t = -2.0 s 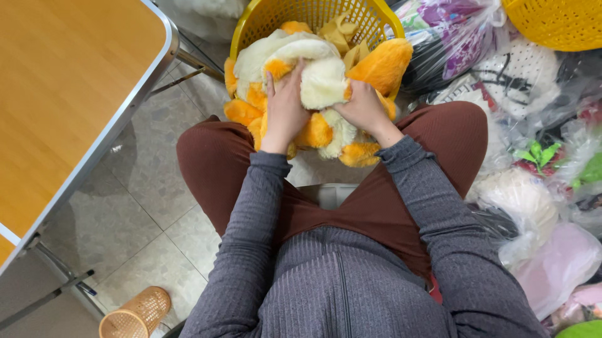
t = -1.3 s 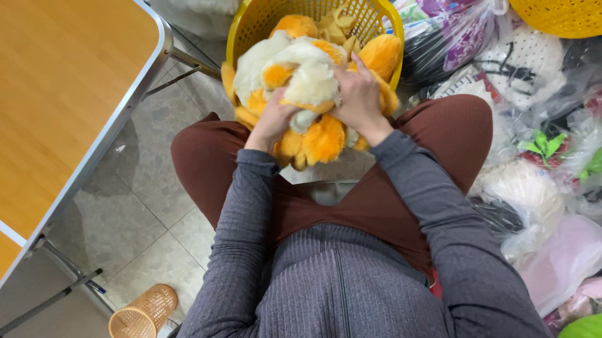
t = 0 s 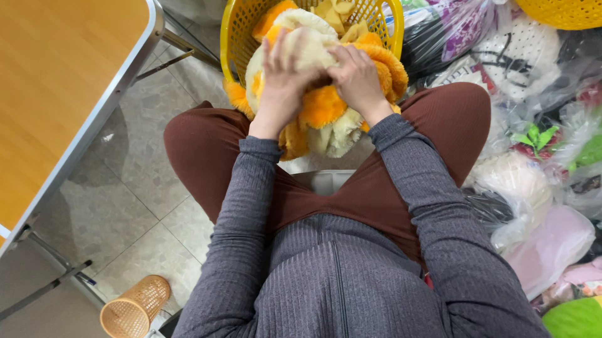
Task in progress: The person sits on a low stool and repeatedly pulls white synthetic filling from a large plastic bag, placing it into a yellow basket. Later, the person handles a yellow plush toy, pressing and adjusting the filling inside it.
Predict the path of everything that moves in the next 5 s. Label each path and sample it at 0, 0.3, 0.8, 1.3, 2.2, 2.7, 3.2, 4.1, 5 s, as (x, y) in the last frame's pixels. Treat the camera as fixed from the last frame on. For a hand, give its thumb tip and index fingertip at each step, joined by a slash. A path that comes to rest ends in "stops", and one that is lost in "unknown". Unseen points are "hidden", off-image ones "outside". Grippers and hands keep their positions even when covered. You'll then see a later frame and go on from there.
yellow plastic basket: (564, 9) (564, 9) (564, 9) (564, 9) (564, 9) (575, 58) (583, 90) (557, 126) (552, 98)
left hand: (303, 83)/(310, 70) (313, 92)/(302, 82) (305, 97)/(305, 87) (315, 92)/(315, 86) (320, 102)/(319, 95) (324, 113)/(322, 101) (322, 120)/(323, 97) (318, 97)/(314, 95) (310, 96)/(307, 98)
right hand: (335, 75)/(334, 78) (338, 74)/(341, 77) (336, 79)/(340, 79) (340, 92)/(343, 84) (332, 107)/(333, 94) unknown

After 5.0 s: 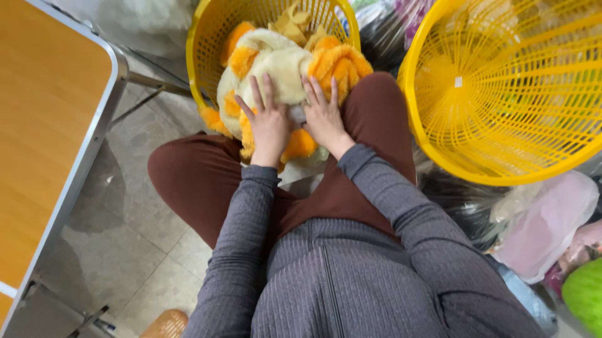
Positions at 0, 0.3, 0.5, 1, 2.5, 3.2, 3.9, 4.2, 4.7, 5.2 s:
orange and cream plush toy: (282, 94) (285, 90) (287, 88) (286, 88) (287, 86) (287, 88) (278, 86) (280, 86) (281, 83) (289, 80)
clump of white filling: hidden hidden (299, 115) (301, 110) (305, 116) (293, 113) (275, 121) (264, 127) (290, 120) (279, 117)
left hand: (284, 112)/(282, 114) (293, 111)/(290, 114) (294, 115)/(288, 119) (296, 118)/(291, 112) (300, 130)/(296, 109) (288, 121)/(292, 118) (278, 125)/(280, 121) (256, 128)/(268, 119) (290, 121)/(293, 111) (272, 123)/(269, 84)
right hand: (305, 120)/(305, 106) (306, 119)/(304, 103) (308, 113)/(303, 108) (310, 110)/(308, 105) (318, 117)/(312, 112) (311, 119)/(302, 92) (302, 119)/(293, 105) (304, 119)/(294, 113) (307, 126)/(300, 104) (313, 115)/(304, 101)

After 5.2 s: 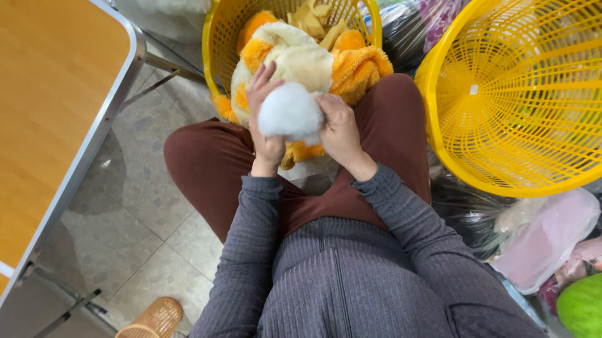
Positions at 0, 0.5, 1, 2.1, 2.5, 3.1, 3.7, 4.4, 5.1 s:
orange and cream plush toy: (299, 73) (294, 81) (287, 80) (304, 80) (293, 82) (296, 86) (295, 79) (298, 81) (307, 89)
clump of white filling: (290, 113) (522, 23) (512, 89) stops
clump of white filling: hidden (315, 111) (315, 111) (313, 116) (308, 118) (310, 110) (315, 108) (311, 116) (273, 73)
left hand: (284, 119)/(280, 77) (304, 98)/(291, 70) (302, 119)/(312, 110) (302, 112)/(300, 114) (308, 112)/(304, 109) (308, 115)/(305, 96) (303, 108)/(305, 106) (304, 123)/(304, 121) (255, 88)/(246, 75)
right hand: (322, 111)/(314, 95) (541, 29)/(531, 18) (342, 99)/(344, 92) (323, 101)/(321, 94) (316, 106)/(312, 99) (328, 105)/(321, 100) (324, 99)/(315, 93) (328, 91)/(317, 84) (311, 102)/(312, 78)

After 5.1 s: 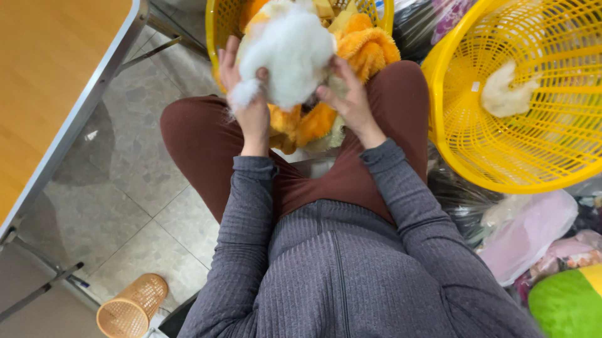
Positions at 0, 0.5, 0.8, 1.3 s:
orange and cream plush toy: (315, 84) (315, 84) (311, 70) (311, 73)
clump of white filling: (286, 54) (465, 56) (526, 72) (526, 72)
left hand: (265, 69)/(256, 56) (319, 89)/(304, 50) (311, 83)/(310, 77) (306, 92)/(310, 94)
right hand: (319, 91)/(322, 67) (463, 72)/(458, 49) (468, 70)/(446, 54) (324, 101)/(327, 94)

